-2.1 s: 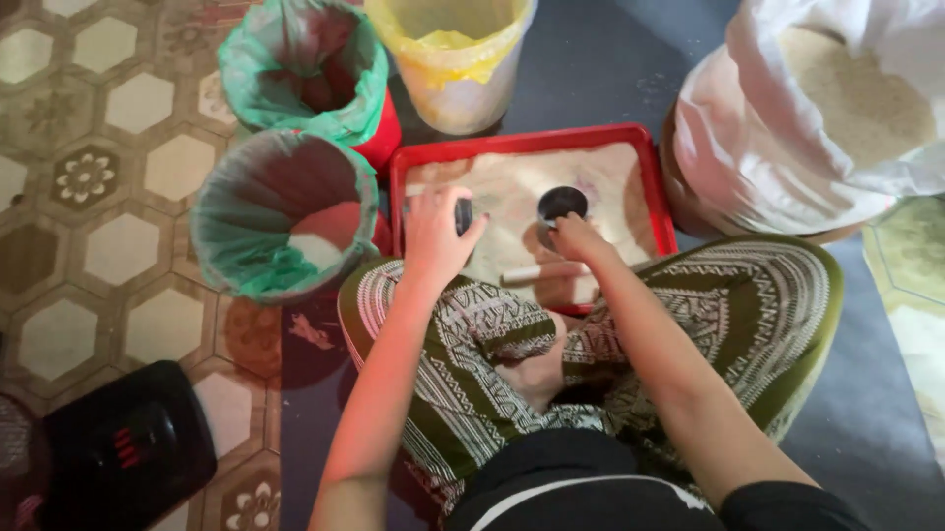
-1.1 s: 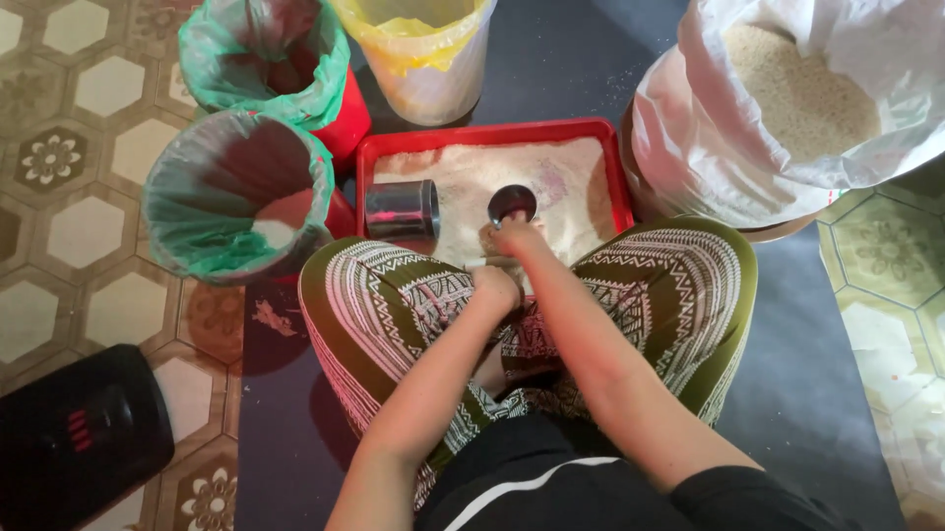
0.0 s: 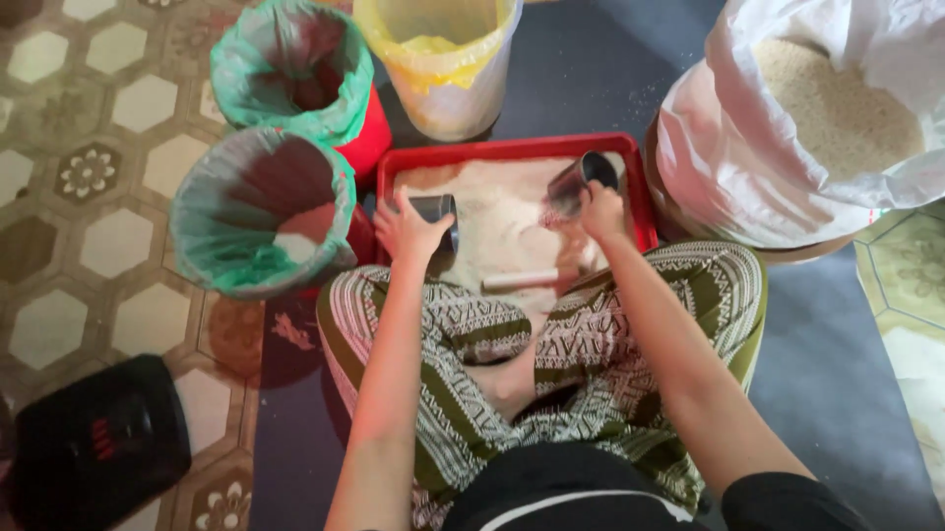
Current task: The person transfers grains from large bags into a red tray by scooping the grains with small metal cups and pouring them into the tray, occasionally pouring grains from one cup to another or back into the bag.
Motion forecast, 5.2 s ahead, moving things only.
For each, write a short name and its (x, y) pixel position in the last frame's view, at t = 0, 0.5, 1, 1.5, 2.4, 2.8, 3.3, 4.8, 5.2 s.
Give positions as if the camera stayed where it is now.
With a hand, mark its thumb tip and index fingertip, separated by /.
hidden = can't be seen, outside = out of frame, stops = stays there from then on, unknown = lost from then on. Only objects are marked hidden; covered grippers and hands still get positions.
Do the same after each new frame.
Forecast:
plain steel cup: (428, 224) (423, 194) (468, 207) (454, 196) (464, 183) (478, 176) (434, 187) (422, 220) (422, 220)
steel mug with handle: (580, 183) (568, 197) (540, 213) (567, 192) (519, 213) stops
short pale leveling stick: (520, 279) (520, 279) (520, 279) (520, 279) (507, 277) (512, 277) (508, 258) hidden hidden
left hand: (455, 217)/(404, 189) (460, 216)/(411, 178) (503, 225)/(453, 188) (453, 192)/(412, 206) (501, 216)/(453, 175) (507, 216)/(473, 180) (472, 205)/(421, 178) (498, 236)/(498, 219) (500, 254)/(499, 221)
right hand: (581, 193)/(585, 194) (568, 201)/(573, 207) (549, 214)/(551, 227) (560, 207)/(562, 209) (512, 279)/(520, 264) (528, 280)/(526, 254) (526, 268)/(520, 254) (517, 252)/(513, 237) (519, 254)/(513, 237)

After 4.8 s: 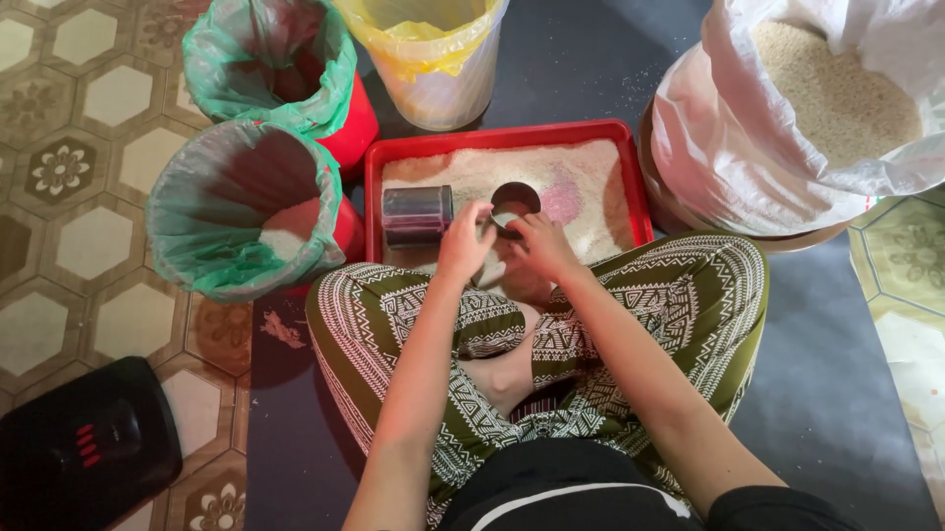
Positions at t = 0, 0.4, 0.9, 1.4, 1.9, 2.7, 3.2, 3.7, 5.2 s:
steel mug with handle: (514, 207) (512, 205) (514, 206) (509, 207) (492, 203) (218, 290) (189, 273) (205, 270) (237, 157)
left hand: (493, 229)/(493, 212) (496, 247)/(493, 214) (497, 247)/(495, 214) (507, 245)/(482, 191) (516, 233)/(470, 182) (251, 288)/(179, 293) (240, 280)/(135, 257) (253, 291)/(150, 246) (256, 217)/(185, 119)
right hand: (513, 244)/(509, 230) (515, 246)/(508, 230) (516, 235)/(510, 232) (508, 219)/(511, 216) (505, 221)/(516, 201) (510, 252)/(518, 248) stops

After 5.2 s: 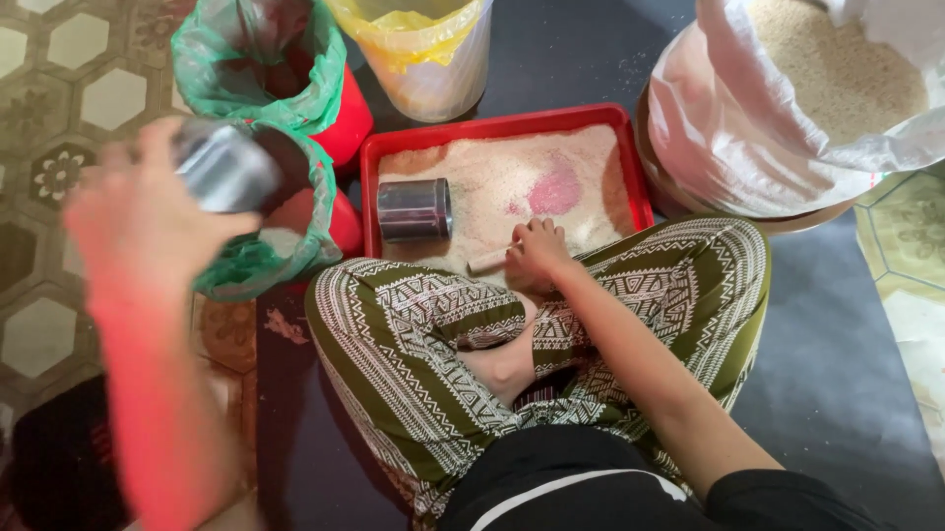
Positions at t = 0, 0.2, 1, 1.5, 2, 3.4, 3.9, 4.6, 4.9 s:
plain steel cup: (413, 209) (413, 209) (417, 204) (415, 201) (433, 199) (435, 181) (475, 174) (425, 204) (425, 204)
steel mug with handle: (224, 167) (377, 172) (510, 158) (559, 167) (520, 199) (511, 200) stops
short pale leveling stick: (496, 261) (496, 261) (496, 261) (496, 261) (496, 261) (496, 261) (496, 264) (525, 191) (520, 162)
left hand: (250, 225)/(175, 131) (399, 223)/(359, 135) (454, 212)/(416, 187) (460, 214)/(396, 184) (473, 215)/(419, 176) (470, 201)/(408, 173) (505, 217)/(475, 173) (468, 216)/(427, 194) (467, 215)/(425, 193)
right hand: (507, 249)/(515, 241) (514, 225)/(516, 217) (514, 178)/(516, 178) (562, 179)/(562, 176) (524, 209)/(526, 215) (507, 252)/(513, 240) (514, 268)/(514, 250) (532, 208)/(541, 192) (535, 183)/(536, 164)

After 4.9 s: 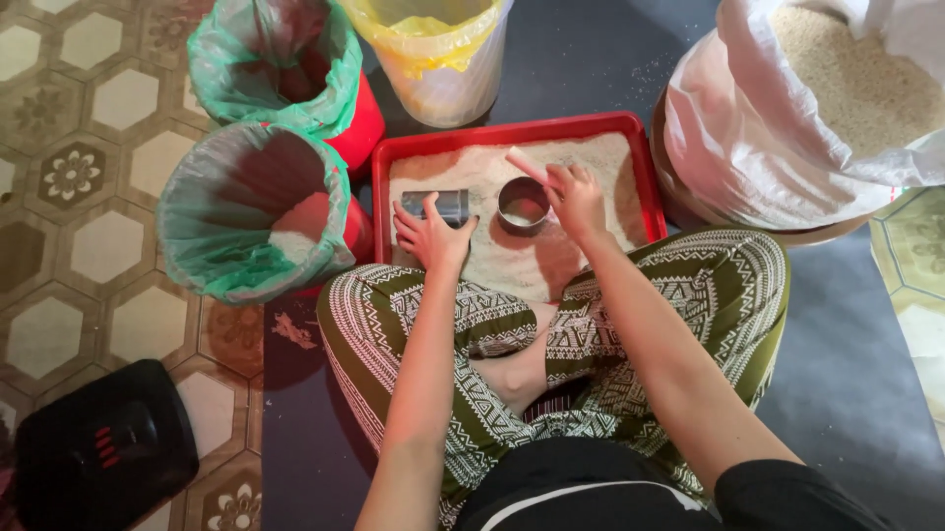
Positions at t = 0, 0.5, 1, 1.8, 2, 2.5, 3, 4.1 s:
steel mug with handle: (523, 205) (523, 205) (521, 206) (501, 206) (493, 202) (372, 172) (251, 173) (518, 212)
short pale leveling stick: (533, 168) (500, 240) (502, 274) stops
left hand: (477, 219)/(435, 196) (467, 201)/(437, 192) (502, 222)/(502, 210) (521, 240)/(480, 183) (529, 231)/(476, 186) (380, 175)/(371, 174) (202, 193)/(225, 184) (510, 247)/(505, 187)
right hand: (546, 188)/(548, 170) (515, 227)/(518, 218) (524, 234)/(531, 222) (505, 235)/(530, 197) (531, 218)/(542, 188) (508, 272)/(513, 263) (506, 276)/(512, 265) (508, 243)/(523, 240)

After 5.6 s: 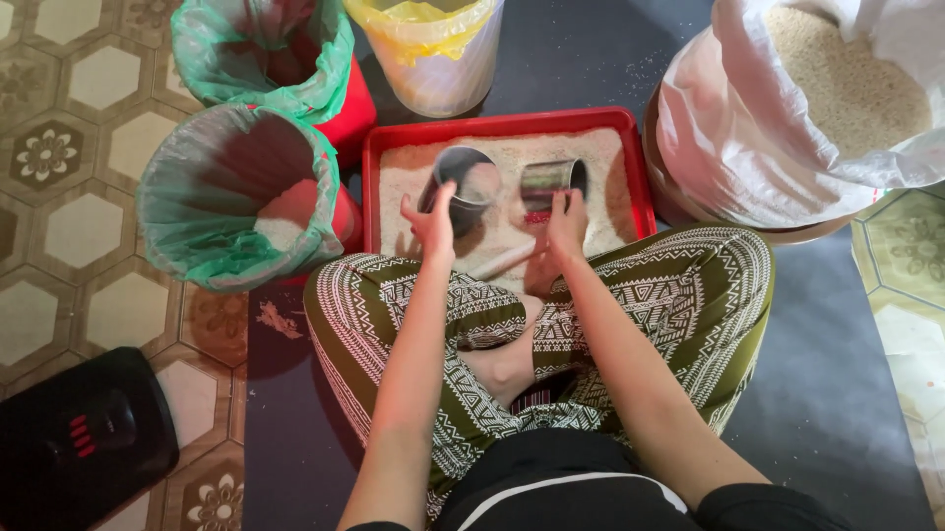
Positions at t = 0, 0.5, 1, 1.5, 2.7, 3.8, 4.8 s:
plain steel cup: (459, 189) (436, 177) (451, 161) (480, 164) (418, 194) (417, 211) (417, 211)
steel mug with handle: (554, 186) (509, 203) (515, 201) (515, 201) (515, 201) (513, 202) (456, 159)
short pale leveling stick: (506, 260) (506, 260) (503, 263) (499, 266) (543, 191) (510, 269) (510, 269)
left hand: (459, 180)/(406, 191) (448, 175)/(391, 187) (494, 193)/(429, 160) (512, 205)/(467, 165) (437, 186)/(377, 197) (492, 200)/(489, 182) (520, 212)/(476, 173)
right hand: (553, 192)/(555, 197) (509, 238)/(511, 229) (505, 267)/(509, 246) (515, 263)/(514, 250) (538, 209)/(554, 197) (523, 233)/(523, 216) (458, 207)/(472, 117)

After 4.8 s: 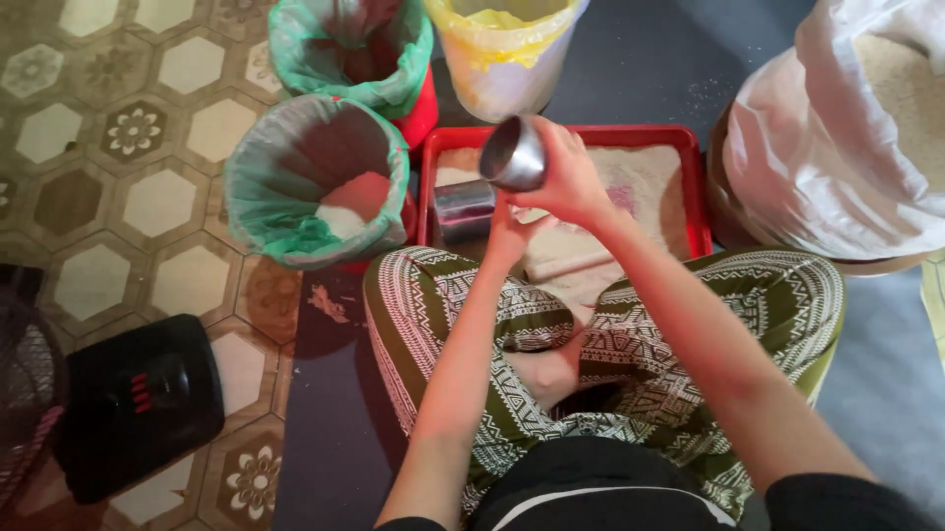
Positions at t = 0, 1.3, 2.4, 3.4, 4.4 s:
plain steel cup: (464, 209) (477, 190) (492, 186) (495, 176) (551, 175)
steel mug with handle: (517, 153) (578, 132) (569, 199) (560, 208) (579, 206)
left hand: (560, 217)/(519, 174) (513, 203)/(482, 180) (525, 203)/(478, 170) (505, 183)/(448, 171) (569, 215)/(542, 177)
right hand: (503, 205)/(525, 117) (551, 152)/(596, 100) (572, 205)/(573, 216) (551, 240)/(551, 231) (553, 270)/(557, 253)

